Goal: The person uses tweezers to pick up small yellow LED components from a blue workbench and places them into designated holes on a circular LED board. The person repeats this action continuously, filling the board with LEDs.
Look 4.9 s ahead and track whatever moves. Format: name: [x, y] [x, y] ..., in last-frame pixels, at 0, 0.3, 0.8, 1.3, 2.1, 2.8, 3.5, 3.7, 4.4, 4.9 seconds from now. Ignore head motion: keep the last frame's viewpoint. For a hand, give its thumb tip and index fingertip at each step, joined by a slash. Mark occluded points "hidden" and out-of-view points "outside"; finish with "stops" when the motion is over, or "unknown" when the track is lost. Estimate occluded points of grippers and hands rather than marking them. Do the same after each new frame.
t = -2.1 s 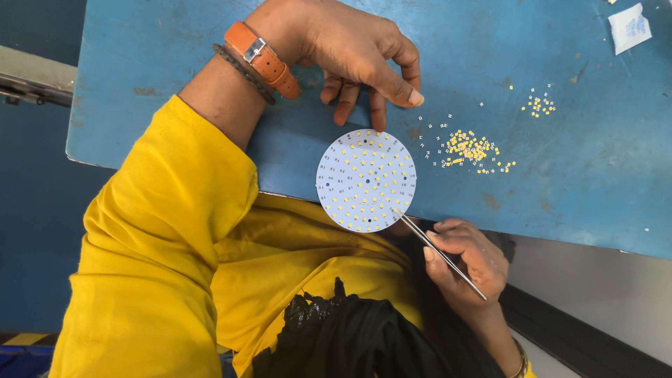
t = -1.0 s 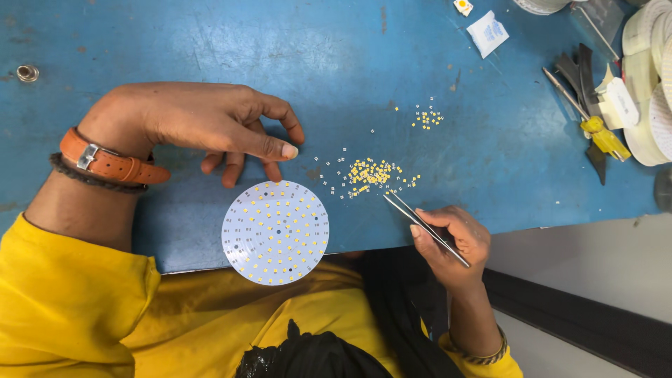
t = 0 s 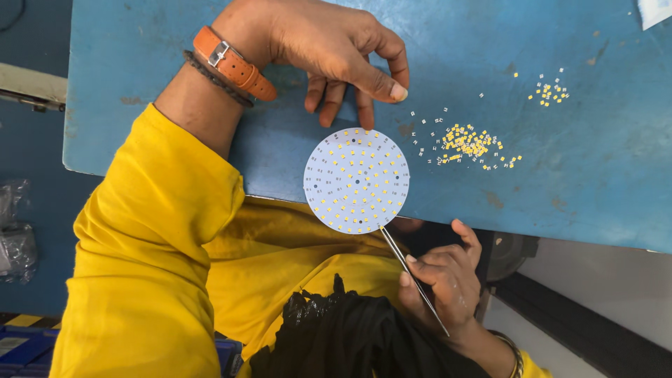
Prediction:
metal tweezers: [415, 280] [412, 281] [522, 238] [519, 216] [436, 266] [484, 252] [511, 221] [572, 227] [482, 241] [460, 229]
round white LED board: [356, 181] [355, 181] [342, 186] [340, 187] [357, 180] [348, 183] [344, 186] [344, 187] [359, 187] [359, 188]
left hand: [398, 99]/[392, 94] [395, 99]/[392, 94] [377, 109]/[379, 99] [378, 113]/[377, 102] [396, 102]/[393, 96] [389, 110]/[390, 100] [379, 110]/[381, 101] [380, 111]/[383, 101] [406, 114]/[403, 111] [411, 116]/[400, 109]
right hand: [403, 266]/[413, 266] [398, 264]/[412, 264] [512, 222]/[520, 218] [504, 204]/[518, 197] [419, 253]/[431, 250] [471, 236]/[483, 230] [493, 214]/[504, 206] [578, 224]/[564, 225] [464, 241]/[468, 225] [438, 228]/[443, 215]

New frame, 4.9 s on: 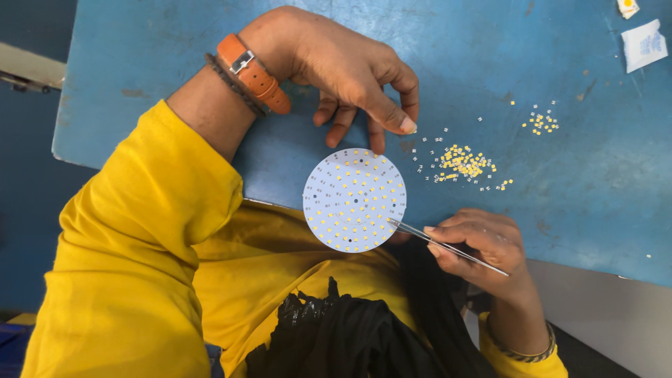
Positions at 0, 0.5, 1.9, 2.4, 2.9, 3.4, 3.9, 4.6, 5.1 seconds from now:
metal tweezers: [449, 248] [542, 233] [538, 218] [470, 234] [467, 235] [547, 233] [536, 233] [510, 252] [462, 255]
round white LED board: [355, 201] [340, 206] [347, 207] [359, 200] [356, 202] [344, 207] [339, 209] [349, 205] [356, 203]
left hand: [412, 136]/[400, 127] [386, 147]/[388, 132] [398, 146]/[393, 135] [419, 139]/[404, 130] [414, 138]/[400, 129] [386, 144]/[390, 133] [378, 152]/[378, 137] [395, 146]/[395, 137] [408, 140]/[398, 131]
right hand: [427, 245]/[433, 232] [523, 222]/[532, 213] [557, 212]/[543, 217] [449, 231]/[455, 218] [449, 236]/[451, 221] [529, 222]/[535, 213] [518, 230]/[528, 214] [493, 252]/[497, 237] [440, 257]/[443, 236]

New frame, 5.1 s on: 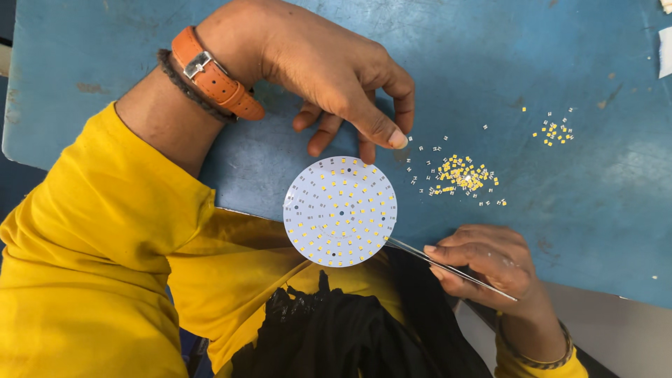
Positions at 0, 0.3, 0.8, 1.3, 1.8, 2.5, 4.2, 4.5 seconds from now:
metal tweezers: [452, 269] [451, 272] [531, 255] [531, 256] [454, 258] [417, 233] hidden outside
round white LED board: [340, 211] [345, 211] [372, 214] [369, 213] [350, 211] [346, 223] [338, 239] [338, 239]
left hand: [398, 148]/[392, 133] [389, 148]/[390, 132] [362, 160]/[367, 135] [360, 161]/[361, 134] [385, 149]/[389, 133] [309, 129]/[324, 113] outside outside
right hand: [429, 269]/[433, 248] [434, 273]/[439, 254] [514, 247]/[526, 235] [512, 248]/[524, 236] [435, 265]/[433, 243] [407, 244]/[408, 226] outside outside

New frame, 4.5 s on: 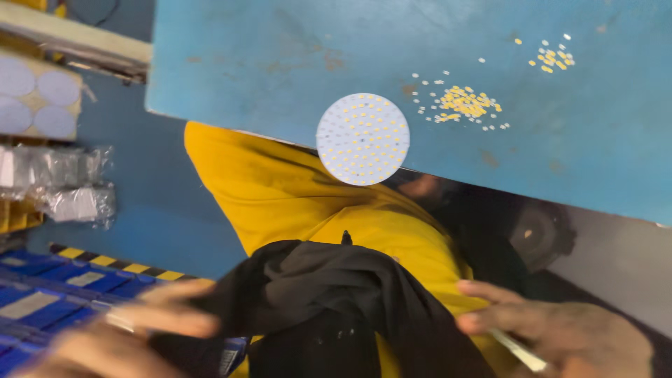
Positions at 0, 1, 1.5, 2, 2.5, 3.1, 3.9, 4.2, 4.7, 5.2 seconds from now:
metal tweezers: [517, 350] outside [510, 250] [543, 206] [606, 275] outside [487, 225] [487, 213] [495, 99] [500, 182]
round white LED board: [362, 139] [362, 139] [362, 139] [362, 139] [362, 139] [330, 91] [334, 76] stops
left hand: [75, 269]/[151, 280] [383, 357]/[448, 347] [354, 319]/[372, 299] [314, 183]/[327, 174] [432, 152]/[440, 166] [328, 46]/[333, 68] outside outside outside outside
right hand: [579, 367]/[527, 374] outside [531, 282]/[522, 276] [549, 233]/[527, 201] [591, 280]/[585, 254] [664, 351]/outside [476, 205]/[473, 187] [474, 213]/[459, 211] [480, 92]/[469, 67] [493, 170]/[469, 169]

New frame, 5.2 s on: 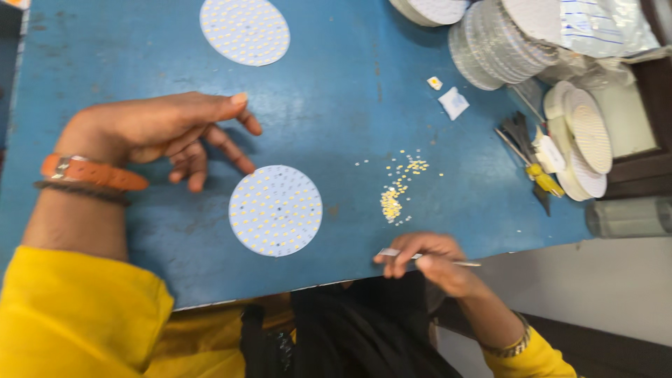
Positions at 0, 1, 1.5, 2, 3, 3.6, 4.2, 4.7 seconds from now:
metal tweezers: [430, 258] [412, 124] [428, 168] [400, 192] [422, 256] [422, 263] [401, 190] [425, 261]
round white LED board: [275, 210] [290, 219] [295, 224] [293, 225] [297, 222] [300, 229] [282, 210] [286, 222]
left hand: [247, 96]/[259, 133] [250, 92]/[277, 139] [257, 105]/[276, 145] [259, 121]/[271, 150] [274, 121]/[282, 138] [280, 135]/[286, 156] [240, 89]/[259, 121] [252, 106]/[270, 140]
right hand: [422, 250]/[403, 254] [400, 109]/[380, 105] [418, 162]/[388, 165] [399, 190]/[377, 183] [404, 256]/[399, 239] [404, 259]/[399, 247] [409, 183]/[391, 186] [403, 256]/[400, 243]

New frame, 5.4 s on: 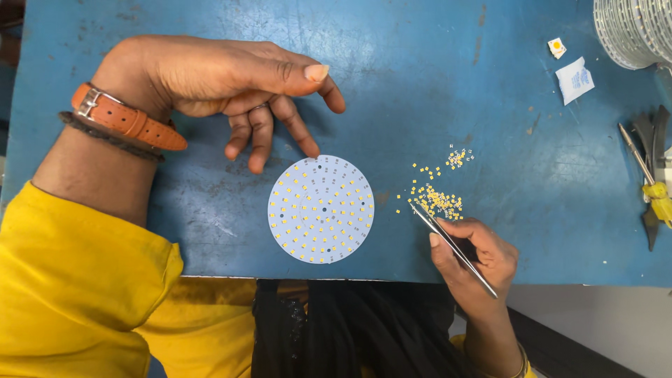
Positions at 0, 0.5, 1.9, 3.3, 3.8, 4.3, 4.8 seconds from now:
metal tweezers: [454, 249] [450, 248] [439, 270] [448, 255] [439, 242] [444, 237] [447, 268]
left hand: [315, 76]/[335, 109] [314, 84]/[334, 109] [336, 102]/[345, 118] [327, 111]/[342, 120] [325, 114]/[342, 120] [327, 117]/[341, 120] [338, 109]/[340, 117]
right hand: [434, 235]/[441, 222] [428, 236]/[436, 221] [413, 261]/[421, 243] [426, 245]/[431, 233] [416, 230]/[426, 215] [420, 224]/[431, 210] [424, 251]/[431, 242]

